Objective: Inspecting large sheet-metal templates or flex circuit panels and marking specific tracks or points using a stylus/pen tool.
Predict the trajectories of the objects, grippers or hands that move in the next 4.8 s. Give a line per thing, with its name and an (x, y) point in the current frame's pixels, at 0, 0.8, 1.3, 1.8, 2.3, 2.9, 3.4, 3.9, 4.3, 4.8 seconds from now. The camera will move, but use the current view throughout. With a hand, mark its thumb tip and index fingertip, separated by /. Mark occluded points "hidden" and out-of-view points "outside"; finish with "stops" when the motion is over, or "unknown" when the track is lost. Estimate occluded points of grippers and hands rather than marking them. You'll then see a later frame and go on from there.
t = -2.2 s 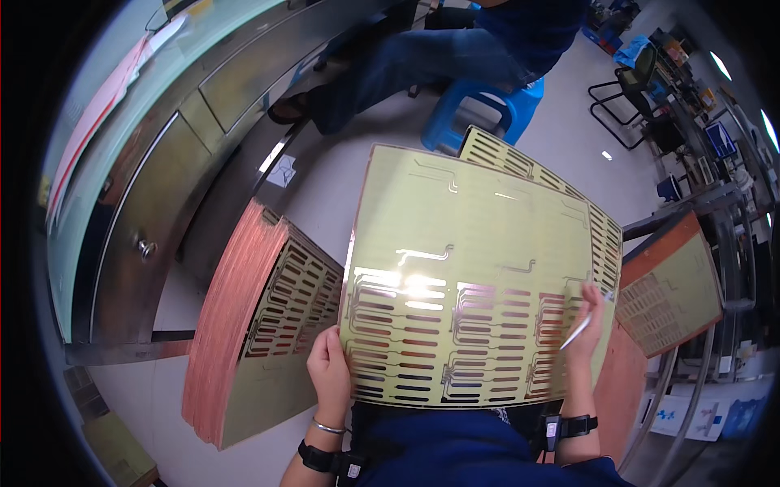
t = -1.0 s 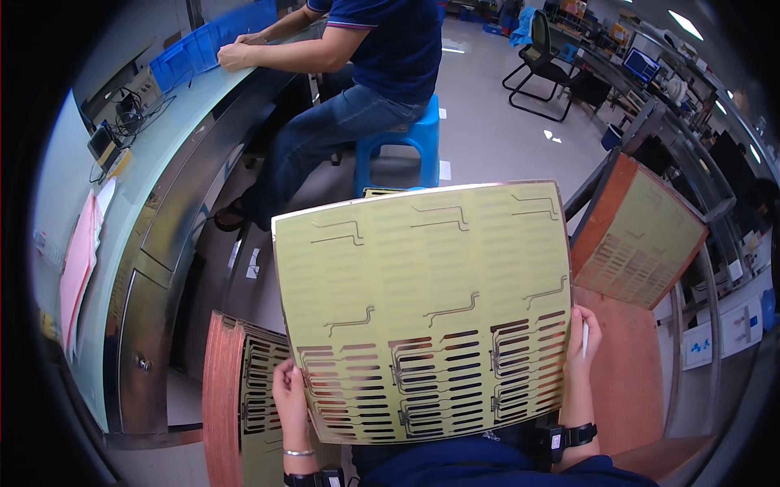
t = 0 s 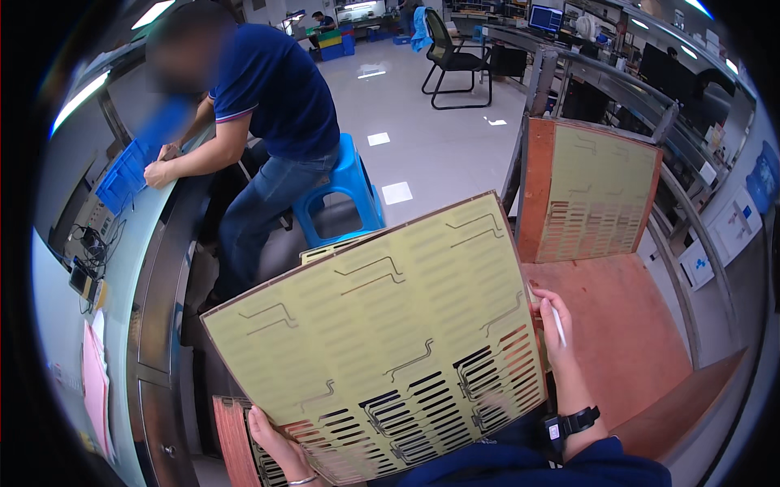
green circuit panel with copper tracks: (392, 349) (387, 260) (402, 294) (396, 324) (395, 335) (395, 321) (393, 348) (394, 355) (394, 351) (382, 341)
white pen-shaped tool: (558, 324) (554, 315) (587, 328) (584, 326) (576, 338) (611, 321) (583, 327) (563, 347) (566, 347) (570, 324)
left hand: (251, 405)/(263, 400) (251, 415)/(275, 388) (347, 428)/(345, 402) (313, 433)/(316, 415) (248, 420)/(279, 395) (328, 419)/(319, 395) (308, 416)/(312, 405) (299, 424)/(312, 417) stops
right hand: (546, 299)/(534, 297) (536, 284)/(520, 277) (582, 299)/(550, 283) (556, 298)/(528, 292) (543, 327)/(519, 323) (591, 285)/(576, 274) (562, 312)/(555, 307) (544, 329)/(538, 322) (547, 333)/(545, 326) (553, 306)/(548, 296)

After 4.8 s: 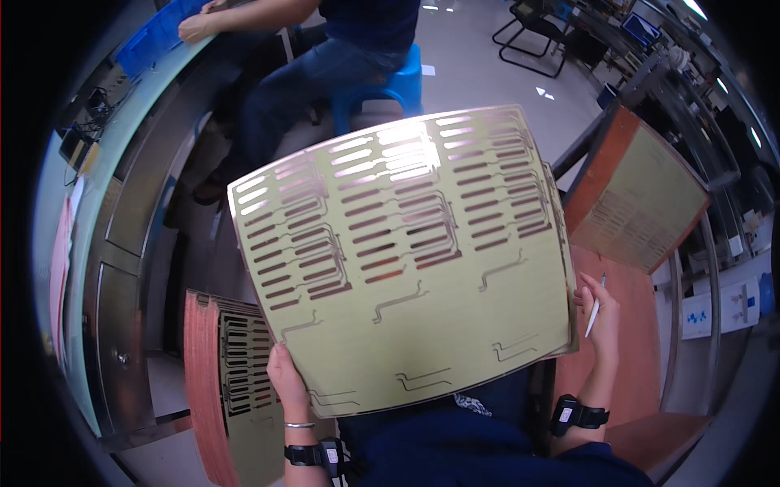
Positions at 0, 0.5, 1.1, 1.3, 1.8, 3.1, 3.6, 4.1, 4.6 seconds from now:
green circuit panel with copper tracks: (407, 265) (407, 264) (418, 258) (423, 249) (420, 254) (506, 266) (457, 233) (459, 225) (455, 216)
white pen-shaped tool: (594, 314) (583, 267) (586, 283) (587, 284) (586, 283) hidden (625, 327) (626, 334) (621, 332)
left hand: (278, 344)/(297, 341) (283, 345)/(302, 351) (278, 342)/(296, 341) (274, 337)/(287, 328) (253, 307)/(266, 302) (317, 294)/(336, 262) (299, 307)/(294, 270) (300, 325)/(288, 286) (303, 335)/(295, 304)
right hand: (585, 289)/(582, 277) (573, 243)/(564, 238) (577, 249)/(566, 256) (578, 247)/(569, 254) (580, 253)/(570, 255) (626, 330)/(622, 308) (626, 283)/(615, 258) (635, 298)/(620, 268) (631, 293)/(612, 265)

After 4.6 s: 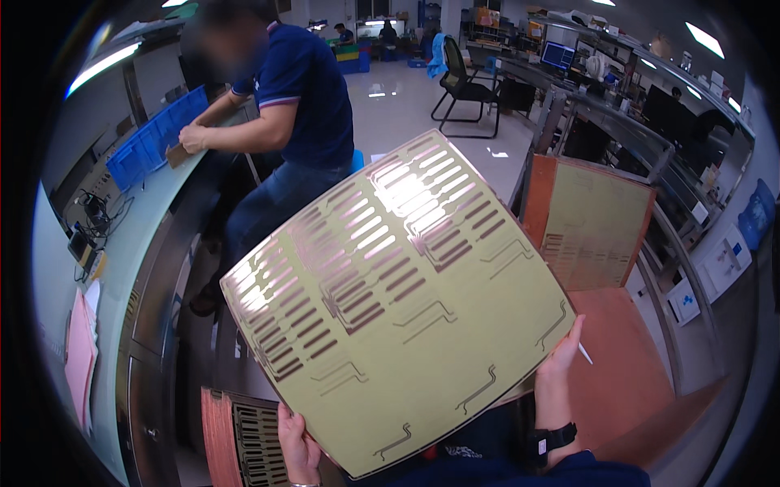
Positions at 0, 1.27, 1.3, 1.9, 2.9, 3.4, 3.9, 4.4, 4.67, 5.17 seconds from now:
green circuit panel with copper tracks: (397, 304) (401, 317) (403, 318) (401, 316) (373, 347) (369, 360) (353, 341) (338, 272) (453, 321) (433, 316)
white pen-shaped tool: (584, 352) (584, 352) (585, 352) (589, 342) (579, 342) (556, 354) (537, 313) (520, 272) hidden hidden
left hand: (299, 414)/(290, 392) (315, 432)/(302, 404) (317, 432)/(304, 404) (316, 422)/(309, 394) (280, 420)/(296, 412) (273, 430)/(283, 425) (256, 431)/(265, 424) (253, 371)/(235, 349) (252, 369)/(242, 349) (287, 353)/(267, 327)
right hand: (582, 316)/(557, 299) (579, 319)/(557, 305) (580, 319)/(558, 305) (580, 311)/(561, 301) (555, 316)/(540, 315) (530, 338)/(522, 342) (522, 291)/(517, 281) (492, 246)/(485, 246) (559, 227)/(542, 214) (556, 290)/(538, 272)

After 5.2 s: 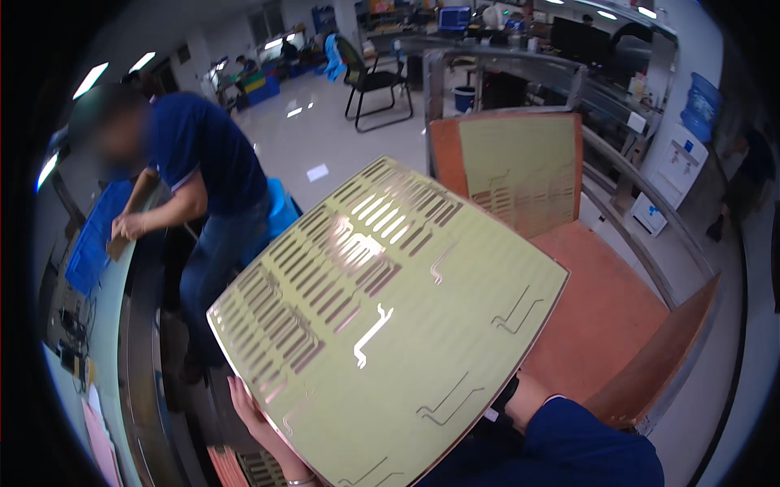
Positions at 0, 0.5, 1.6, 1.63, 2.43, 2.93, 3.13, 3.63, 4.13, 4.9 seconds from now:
green circuit panel with copper tracks: (384, 317) (383, 319) (356, 312) (356, 310) (358, 302) (361, 288) (355, 294) (368, 299) (373, 303) (343, 319)
white pen-shaped tool: hidden hidden (546, 304) (547, 305) (547, 306) (546, 309) (542, 310) (553, 311) (552, 312) (523, 239)
left hand: (272, 393)/(247, 375) (312, 435)/(312, 415) (333, 443)/(317, 422) (333, 443)/(317, 422) (340, 446)/(319, 422) (333, 443)/(317, 421) (331, 446)/(317, 423) (341, 440)/(320, 416) (343, 439)/(322, 414) (295, 457)/(286, 432)
right hand: (499, 252)/(476, 240) (514, 275)/(487, 267) (520, 285)/(503, 278) (521, 286)/(503, 280) (524, 289)/(507, 277) (521, 306)/(504, 284) (519, 307)/(503, 283) (527, 296)/(512, 280) (526, 296)/(511, 280) (493, 224)/(479, 227)

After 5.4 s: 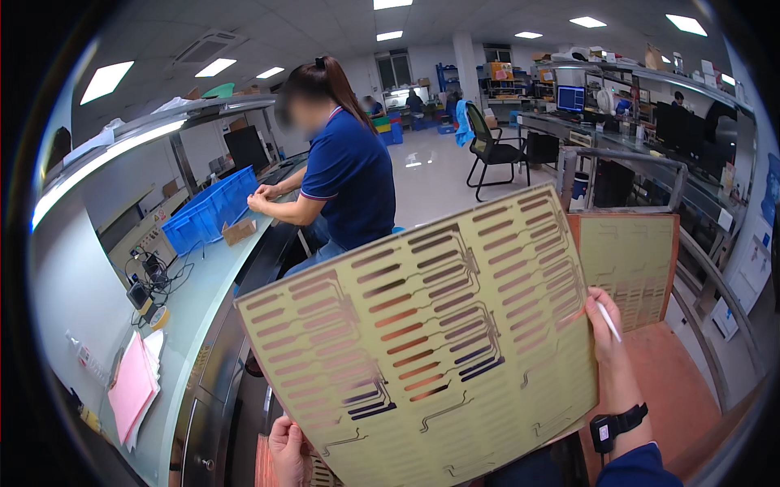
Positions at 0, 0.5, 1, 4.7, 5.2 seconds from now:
green circuit panel with copper tracks: (436, 356) (496, 382) (488, 375) (606, 286) (606, 286)
left hand: (294, 431)/(300, 423) (325, 408)/(325, 393) (359, 419)/(367, 404) (444, 458)/(464, 407) unknown
right hand: (588, 296)/(581, 298) (627, 337)/(619, 327) (619, 335)/(603, 328) unknown

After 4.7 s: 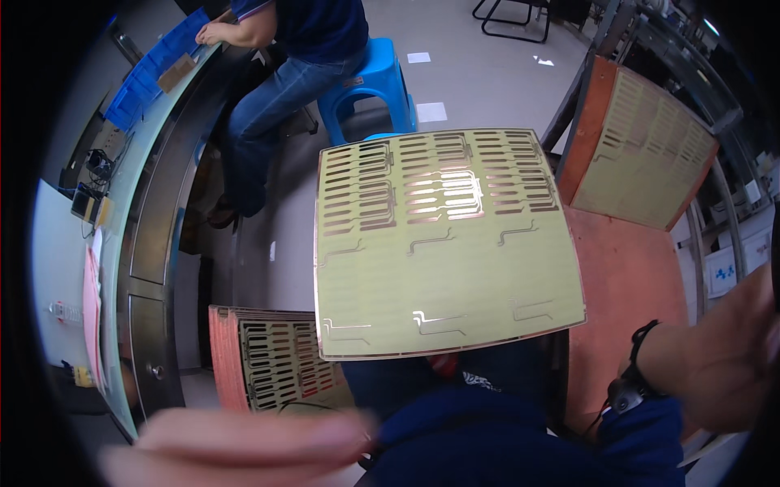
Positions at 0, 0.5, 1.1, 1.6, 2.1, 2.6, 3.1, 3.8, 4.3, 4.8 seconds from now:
white pen-shaped tool: hidden hidden (717, 312) (656, 272) (577, 277) (583, 303) (546, 318) (546, 313) stops

